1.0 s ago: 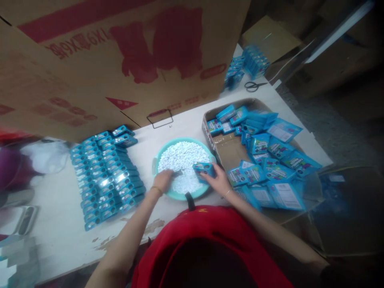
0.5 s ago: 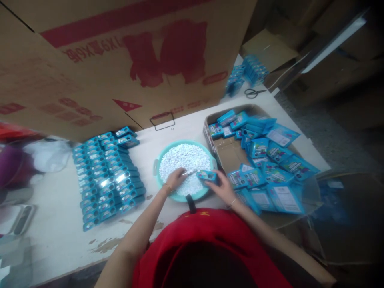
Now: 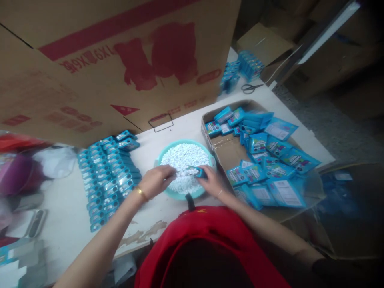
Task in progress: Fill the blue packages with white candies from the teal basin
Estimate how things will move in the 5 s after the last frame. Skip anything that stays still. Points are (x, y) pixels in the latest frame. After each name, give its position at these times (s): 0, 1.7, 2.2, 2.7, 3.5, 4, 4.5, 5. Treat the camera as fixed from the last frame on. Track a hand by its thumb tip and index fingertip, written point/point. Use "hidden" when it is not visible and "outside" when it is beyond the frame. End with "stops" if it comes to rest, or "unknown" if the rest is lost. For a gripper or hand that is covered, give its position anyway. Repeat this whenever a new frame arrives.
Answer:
narrow metal scoop: (182, 172) (141, 145) (185, 174) (184, 174) (182, 174) (172, 171) (185, 169) (184, 168)
blue candy package: (197, 171) (126, 147) stops
blue candy package: (238, 175) (241, 150) (208, 178) (202, 175) (193, 172) (200, 167) (204, 167) (193, 169)
left hand: (175, 177)/(176, 175) (138, 155)/(136, 151) (180, 180)/(183, 177) (191, 163)/(190, 159) (172, 177)/(175, 179) (168, 175)/(170, 174) (178, 172)/(178, 169) (175, 173)/(179, 171)
right hand: (198, 177)/(198, 168) (235, 156)/(245, 149) (211, 186)/(209, 175) unknown

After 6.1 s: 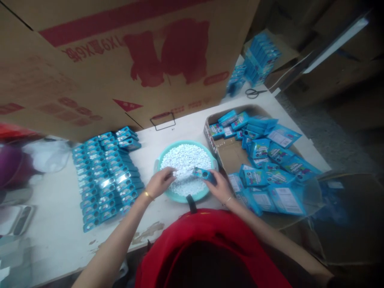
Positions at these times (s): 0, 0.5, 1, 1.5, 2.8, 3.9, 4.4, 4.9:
narrow metal scoop: (183, 174) (191, 175) (185, 173) (184, 172) (183, 175) (204, 172) (147, 144) (133, 139)
blue candy package: (203, 174) (198, 175) (205, 171) (203, 175) (202, 177) (201, 178) (143, 151) (129, 143)
blue candy package: (253, 176) (253, 176) (253, 176) (253, 176) (253, 176) (253, 176) (240, 171) (222, 165)
left hand: (175, 177)/(177, 172) (180, 179)/(182, 180) (184, 177)/(185, 176) (177, 176)/(178, 172) (179, 174)/(179, 170) (194, 182)/(191, 177) (146, 154)/(141, 151) (136, 147)/(129, 142)
right hand: (206, 180)/(207, 171) (202, 181)/(199, 172) (208, 180)/(210, 170) (206, 181)/(207, 172) (206, 184)/(205, 175) (205, 181)/(205, 170) (241, 174)/(240, 164) (219, 165)/(227, 150)

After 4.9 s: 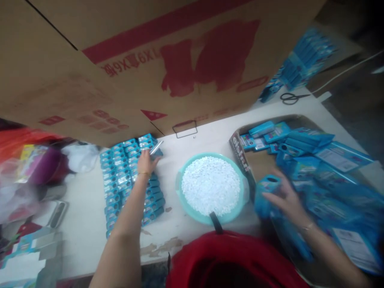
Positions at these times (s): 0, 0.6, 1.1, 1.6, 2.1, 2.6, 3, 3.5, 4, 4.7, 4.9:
narrow metal scoop: (156, 148) (183, 169) (215, 196) (227, 198) (201, 184) (214, 189) (221, 195) (224, 197) (217, 187) (222, 197) (231, 200)
blue candy package: (268, 194) (268, 226) (249, 200) (234, 195) (247, 190) (248, 190) (234, 193) (231, 194) (245, 189) (232, 194) (232, 194)
left hand: (159, 156)/(153, 150) (210, 196)/(211, 194) (206, 200)/(205, 194) (218, 202)/(217, 202) (198, 188)/(198, 188) (204, 192)/(204, 188) (214, 200)/(210, 199) (214, 202)/(211, 201) (217, 191)/(217, 188) (215, 201)/(211, 199) (221, 204)/(219, 204)
right hand: (261, 192)/(269, 172) (269, 219)/(263, 205) (248, 205)/(249, 193) (237, 201)/(231, 189) (247, 198)/(248, 187) (247, 198)/(250, 186) (237, 200)/(232, 188) (234, 200)/(231, 189) (245, 197)/(248, 185) (236, 201)/(230, 189) (237, 201)/(232, 189)

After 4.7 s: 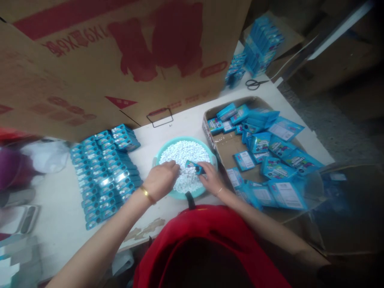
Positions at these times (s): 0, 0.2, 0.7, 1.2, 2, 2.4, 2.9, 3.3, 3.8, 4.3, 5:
narrow metal scoop: (185, 170) (190, 170) (183, 168) (181, 170) (170, 160) (188, 168) (185, 171) (188, 169) (190, 162) (188, 164) (184, 167)
blue candy package: (195, 167) (195, 167) (201, 164) (199, 168) (200, 166) (200, 171) (197, 170) (199, 171) (189, 172) (204, 156) (192, 165)
left hand: (178, 174)/(176, 174) (180, 173)/(181, 175) (181, 172)/(182, 171) (172, 172)/(174, 169) (164, 163)/(166, 164) (182, 168)/(183, 165) (176, 175)/(178, 172) (178, 174)/(179, 174) (188, 179)/(184, 171) (187, 168)/(186, 169) (178, 172)/(176, 173)
right hand: (201, 174)/(196, 164) (202, 174)/(197, 165) (203, 172)/(205, 163) (203, 175)/(203, 166) (204, 174)/(203, 164) (206, 178)/(205, 169) (201, 176)/(198, 167) (200, 178)/(198, 168) (192, 179)/(191, 169) (207, 165)/(210, 155) (196, 171)/(194, 161)

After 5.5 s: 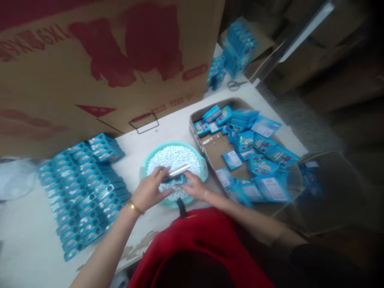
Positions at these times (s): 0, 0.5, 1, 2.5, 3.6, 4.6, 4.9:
narrow metal scoop: (178, 170) (127, 151) (123, 156) (180, 176) (162, 176) (178, 179) (184, 178)
blue candy package: (174, 181) (125, 157) (114, 162) stops
blue candy package: (232, 160) (229, 158) (226, 154) (204, 179) (196, 172) (189, 175) (190, 176)
left hand: (174, 186)/(171, 172) (128, 160)/(124, 158) (124, 164)/(119, 161) (172, 183)/(172, 177) (157, 182)/(159, 181) (169, 184)/(169, 183) (169, 183)/(172, 183)
right hand: (179, 184)/(177, 174) (226, 159)/(235, 150) (224, 159)/(228, 146) (205, 189)/(204, 177) (200, 179)/(200, 171) (196, 182)/(193, 172) (197, 182)/(194, 172)

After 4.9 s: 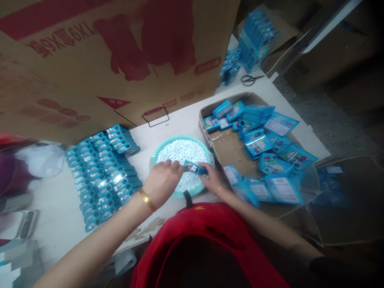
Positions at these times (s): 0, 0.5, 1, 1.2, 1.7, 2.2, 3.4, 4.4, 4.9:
narrow metal scoop: (188, 168) (183, 167) (178, 168) (183, 169) (170, 166) (187, 168) (183, 168) (187, 169) (188, 163)
blue candy package: (195, 168) (202, 165) (200, 166) (195, 167) (198, 167) (205, 163) (198, 166) (193, 168) (187, 174)
left hand: (174, 172)/(177, 172) (183, 171)/(185, 168) (168, 173)/(170, 168) (172, 175)/(174, 173) (165, 172)/(167, 172) (181, 174)/(181, 170) (181, 173)/(182, 172) (176, 174)/(178, 176) (185, 178)/(181, 171)
right hand: (202, 175)/(199, 165) (205, 173)/(206, 165) (203, 172)/(203, 164) (202, 174)/(198, 166) (202, 174)/(201, 165) (205, 171)/(210, 163) (203, 173)/(202, 164) (199, 175)/(197, 166) (191, 182)/(192, 169)

